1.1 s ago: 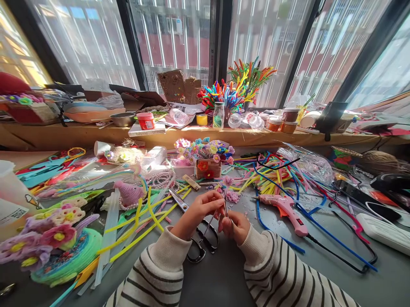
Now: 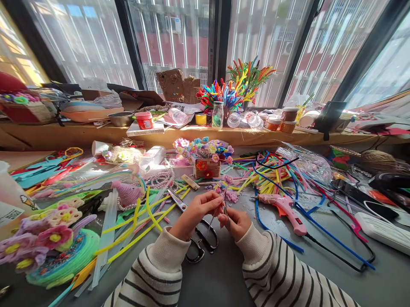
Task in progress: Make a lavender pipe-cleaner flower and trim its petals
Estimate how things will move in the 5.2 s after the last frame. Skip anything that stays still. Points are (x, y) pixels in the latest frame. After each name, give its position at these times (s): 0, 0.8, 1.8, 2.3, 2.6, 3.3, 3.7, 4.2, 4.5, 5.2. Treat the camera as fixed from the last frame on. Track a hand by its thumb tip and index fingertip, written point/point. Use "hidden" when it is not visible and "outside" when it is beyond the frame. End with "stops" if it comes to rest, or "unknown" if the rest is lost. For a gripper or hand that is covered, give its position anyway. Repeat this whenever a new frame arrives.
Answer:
left hand: (224, 198)/(222, 206) (221, 200)/(222, 205) (224, 204)/(215, 210) (223, 202)/(213, 207) (223, 201)/(214, 208) (225, 203)/(214, 209) (225, 204)/(214, 210) (225, 205)/(214, 209) (224, 203)/(214, 208) (223, 200)/(215, 205)

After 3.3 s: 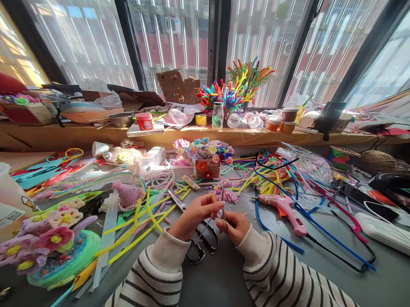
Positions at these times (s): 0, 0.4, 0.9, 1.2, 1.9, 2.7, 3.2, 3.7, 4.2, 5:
lavender pipe-cleaner flower with stem: (221, 192) (220, 192) (220, 192) (221, 191) (219, 188) (214, 173) (215, 173) (210, 210) (213, 213) (212, 216)
small metal scissors: (224, 212) (225, 213) (225, 213) (225, 211) (225, 209) (229, 205) (227, 206) (225, 210) (227, 207) (225, 210)
left hand: (225, 204)/(215, 210) (226, 205)/(214, 211) (226, 206)/(215, 210) (224, 204)/(215, 210) (223, 201)/(215, 206) (212, 191)/(218, 185) (217, 193)/(213, 186) (221, 196)/(221, 199) (224, 201)/(222, 201) (222, 200)/(218, 207)
right hand: (215, 220)/(223, 233) (215, 220)/(226, 232) (215, 219)/(228, 231) (215, 219)/(226, 233) (216, 217)/(226, 234) (219, 210)/(220, 224) (218, 213)/(220, 229) (219, 217)/(220, 227) (219, 213)/(223, 227) (221, 219)/(220, 229)

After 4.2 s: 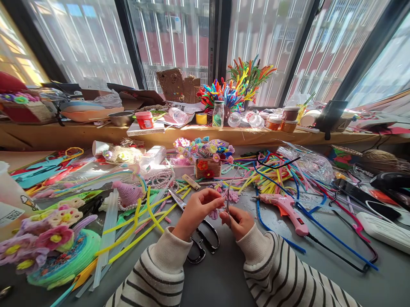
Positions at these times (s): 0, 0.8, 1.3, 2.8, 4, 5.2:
lavender pipe-cleaner flower with stem: (213, 212) (213, 215) (211, 218) (211, 225) stops
left hand: (225, 200)/(222, 200) (223, 199)/(218, 207) (222, 202)/(216, 207) (223, 208)/(217, 209) (222, 208)/(216, 209) (225, 204)/(218, 213)
right hand: (220, 212)/(224, 226) (222, 218)/(221, 228) (220, 220)/(220, 233) (220, 222)/(222, 234) stops

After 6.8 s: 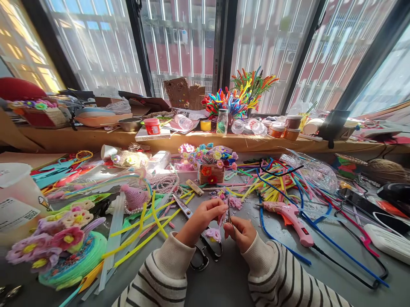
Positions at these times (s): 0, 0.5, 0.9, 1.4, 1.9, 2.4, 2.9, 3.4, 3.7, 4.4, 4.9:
lavender pipe-cleaner flower with stem: (215, 232) (218, 236) (217, 236) (215, 232) (218, 231) (215, 231) (209, 232) (216, 238) (214, 241) (212, 242) (214, 237)

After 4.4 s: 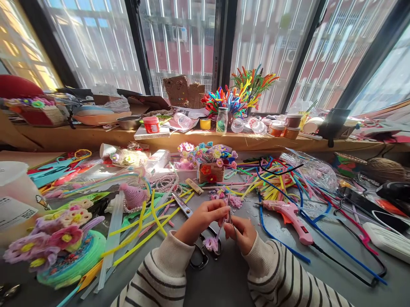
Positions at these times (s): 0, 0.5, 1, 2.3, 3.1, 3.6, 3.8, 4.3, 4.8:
right hand: (225, 224)/(228, 238) (225, 223)/(229, 240) (223, 222)/(230, 239) (225, 221)/(230, 238) (226, 220)/(228, 235) (230, 221)/(224, 234) (227, 218)/(228, 234) (230, 219)/(225, 232) (231, 218)/(229, 236)

